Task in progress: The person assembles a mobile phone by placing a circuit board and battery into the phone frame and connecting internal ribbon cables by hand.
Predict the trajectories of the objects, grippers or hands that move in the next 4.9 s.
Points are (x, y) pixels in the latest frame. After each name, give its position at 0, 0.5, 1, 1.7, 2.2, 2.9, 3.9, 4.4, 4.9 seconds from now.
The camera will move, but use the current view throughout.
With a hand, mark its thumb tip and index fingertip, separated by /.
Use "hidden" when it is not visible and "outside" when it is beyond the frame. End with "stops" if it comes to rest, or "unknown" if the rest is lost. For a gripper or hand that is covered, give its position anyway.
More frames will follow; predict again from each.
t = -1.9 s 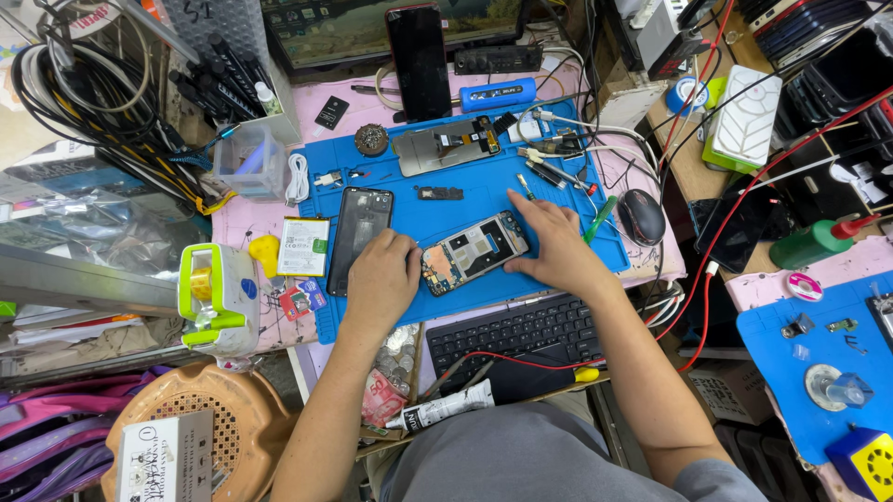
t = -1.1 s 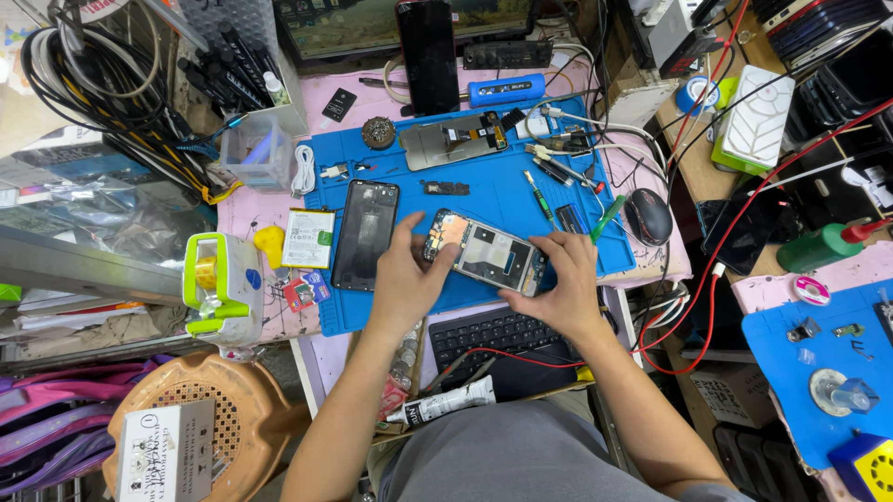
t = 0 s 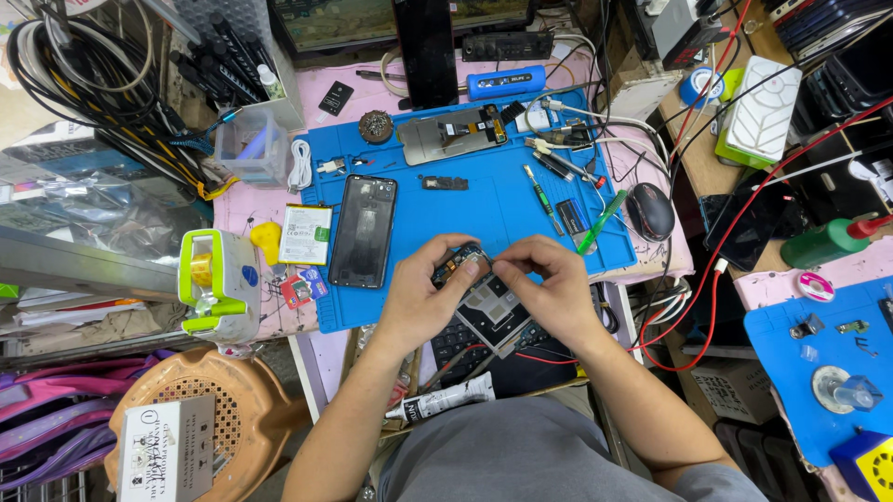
left hand: (476, 263)/(474, 243) (476, 275)/(478, 253) (475, 277)/(475, 258) (475, 266)/(474, 258) (474, 267)/(479, 253) (468, 269)/(477, 252) (465, 260)/(473, 241) (477, 271)/(483, 252) (475, 272)/(479, 265)
right hand: (499, 269)/(500, 262) (507, 277)/(509, 273) (503, 284)/(506, 276) (502, 273)/(507, 268) (496, 278)/(501, 272) (516, 274)/(520, 270) (533, 268)/(537, 265) (498, 283)/(507, 275) (495, 286)/(505, 278)

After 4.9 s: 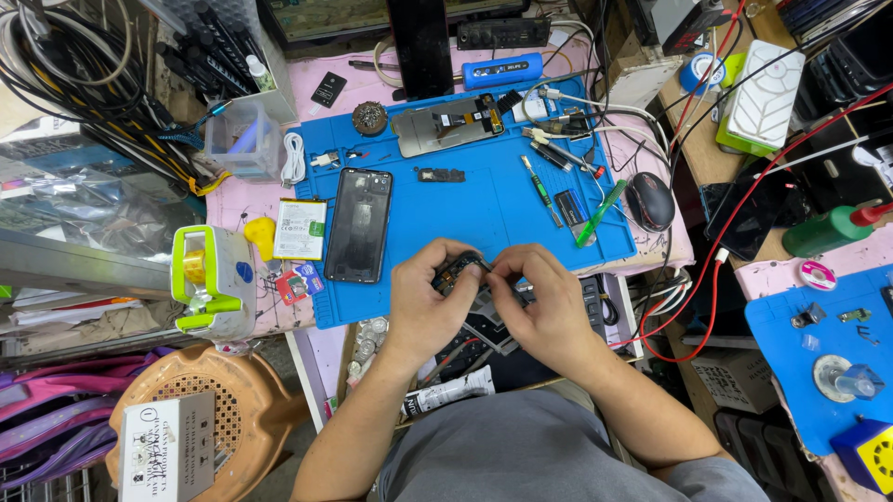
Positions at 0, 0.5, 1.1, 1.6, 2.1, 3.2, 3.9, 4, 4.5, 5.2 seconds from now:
left hand: (473, 266)/(476, 259) (472, 272)/(470, 270) (464, 276)/(462, 276) (469, 280)/(469, 278) (466, 284)/(466, 282) stops
right hand: (493, 280)/(503, 272) (491, 287)/(500, 277) (485, 295)/(496, 285) stops

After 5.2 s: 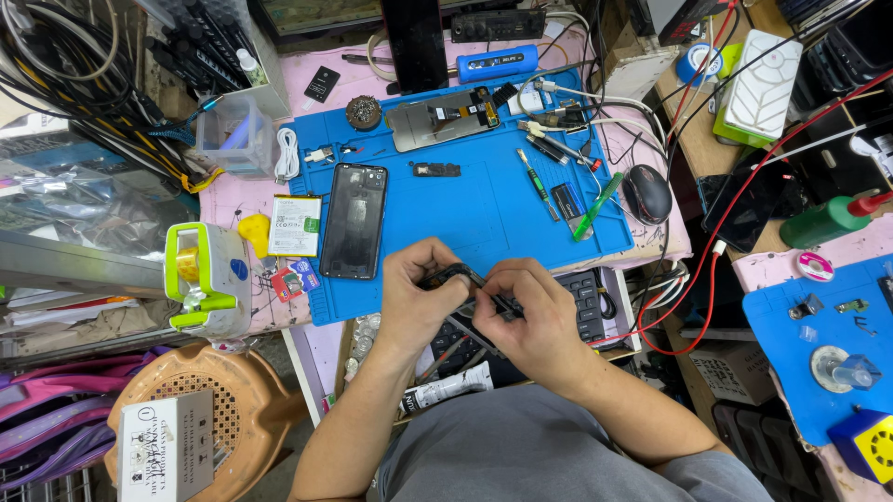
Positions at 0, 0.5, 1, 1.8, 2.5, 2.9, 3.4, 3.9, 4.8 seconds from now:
phone midframe with circuit board: (470, 304) (475, 308) (480, 305) (486, 304) (476, 298) (481, 307) (477, 297) (460, 279) (489, 267)
left hand: (462, 279)/(459, 279) (468, 266)/(466, 268) (469, 264)/(471, 256) (471, 257)/(472, 251) (464, 251)/(465, 245) (474, 266)/(470, 259) (460, 259)/(454, 247) (434, 240)/(429, 233) (446, 268)/(449, 262)
right hand: (480, 295)/(492, 286) (485, 286)/(495, 275) (496, 279)/(505, 271) (498, 279)/(482, 262) (498, 273)/(502, 266) (495, 287)/(499, 279) (485, 284)/(493, 277) (511, 274)/(515, 270) (514, 221)/(509, 219)

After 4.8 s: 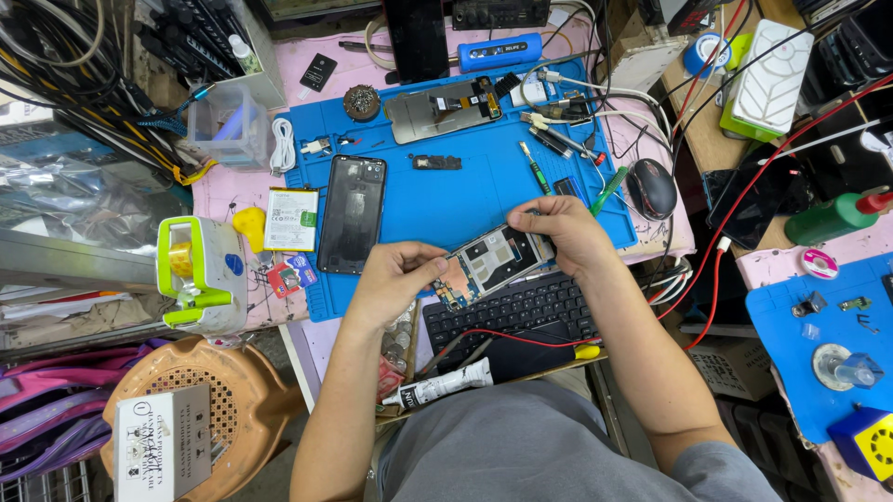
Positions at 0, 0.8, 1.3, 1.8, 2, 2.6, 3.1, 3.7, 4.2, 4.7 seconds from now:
phone midframe with circuit board: (490, 262) (492, 275) (491, 287) (490, 286) (489, 287) (489, 291) (489, 293) (479, 279) (483, 272) (484, 272)
left hand: (446, 263)/(449, 257) (457, 284)/(467, 268) (465, 284)/(476, 277) (464, 288)/(468, 264) (472, 280)/(467, 254) (473, 267)/(465, 266) (481, 278)/(475, 271) (419, 266)/(436, 256) (443, 276)/(449, 259) (442, 276)/(448, 262)
right hand: (515, 216)/(510, 214) (524, 244)/(512, 219) (524, 252)/(508, 228) (524, 252)/(510, 223) (517, 260)/(505, 223) (509, 270)/(501, 231) (508, 271)/(498, 236) (526, 242)/(520, 211) (527, 236)/(520, 210) (526, 235)/(520, 209)

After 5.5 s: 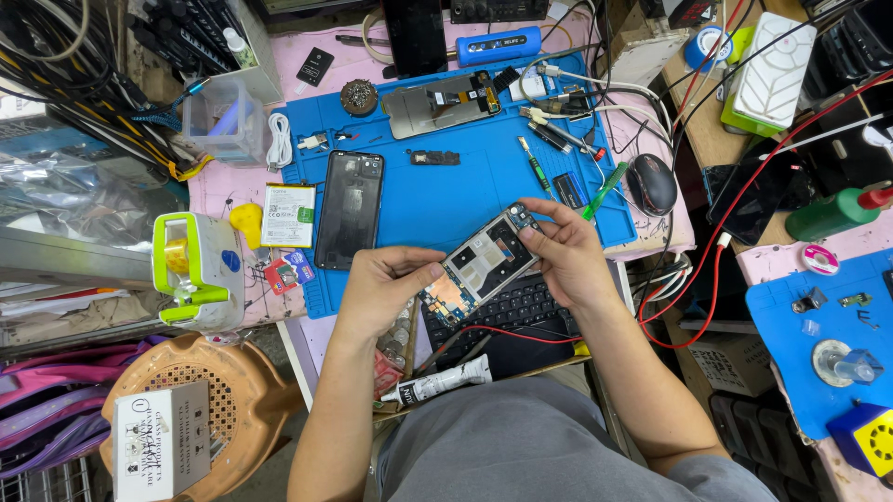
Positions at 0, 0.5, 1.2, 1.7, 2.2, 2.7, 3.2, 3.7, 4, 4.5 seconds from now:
phone midframe with circuit board: (481, 266) (471, 276) (467, 286) (460, 294) (484, 225) (467, 230) (464, 232) (473, 225) stops
phone display panel with ribbon cable: (441, 105) (441, 105) (441, 105) (441, 105) (441, 105) (441, 105) (441, 105) (439, 97) (448, 88) (414, 231)
left hand: (439, 271)/(441, 255) (466, 255)/(466, 238) (485, 239)/(480, 232) (490, 250)/(485, 248) (460, 266)/(472, 184) (442, 265)/(459, 186) (448, 240)/(433, 189) (423, 237)/(426, 189) (424, 230)/(420, 189) (436, 286)/(414, 191)
right hand: (526, 230)/(520, 203) (508, 237)/(501, 213) (500, 249)/(494, 224) (499, 266)/(491, 252) (527, 221)/(525, 209) (513, 234)/(519, 204) (493, 120)/(472, 73) (485, 120)/(447, 62) (487, 128)/(474, 58) (448, 306)/(452, 227)

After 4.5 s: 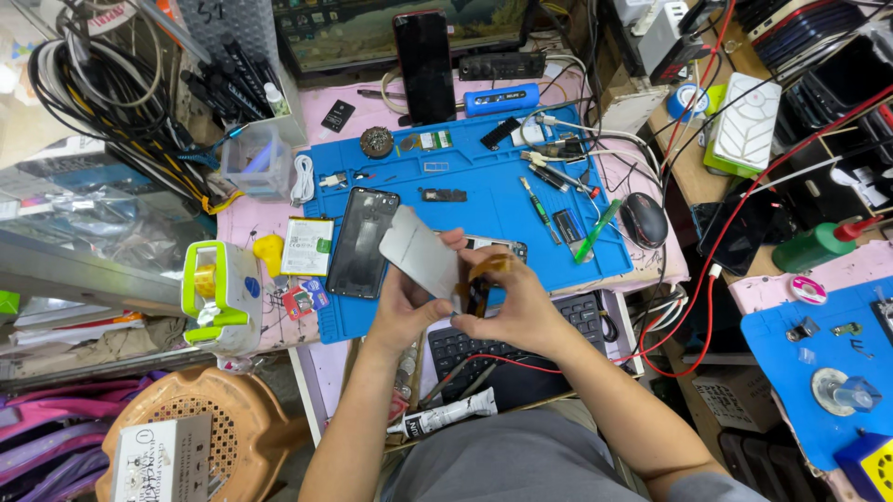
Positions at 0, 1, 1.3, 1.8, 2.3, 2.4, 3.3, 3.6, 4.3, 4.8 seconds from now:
phone midframe with circuit board: (491, 248) (454, 257) (466, 226) (479, 217) (470, 234) (469, 235) (504, 232) (505, 231) (497, 241) (485, 249)
phone display panel with ribbon cable: (427, 259) (393, 250) (384, 246) (401, 249) (404, 251) (408, 250) (449, 257) (470, 268) (471, 267) (463, 280)
left hand: (447, 309)/(426, 224) (371, 271)/(392, 213) (362, 257)/(379, 211) (384, 260)/(395, 219) (375, 262)/(404, 218) (382, 265)/(405, 215) (481, 276)/(412, 220) (506, 307)/(457, 231) (505, 305)/(448, 212) (475, 282)/(436, 217)
right hand: (456, 329)/(460, 257) (484, 294)/(479, 233) (478, 274)/(491, 206) (488, 266)/(481, 201) (482, 280)/(469, 213) (474, 274)/(468, 214) (542, 226)/(486, 226) (535, 232)/(493, 226) (520, 262)/(491, 213) (503, 270)/(478, 220)

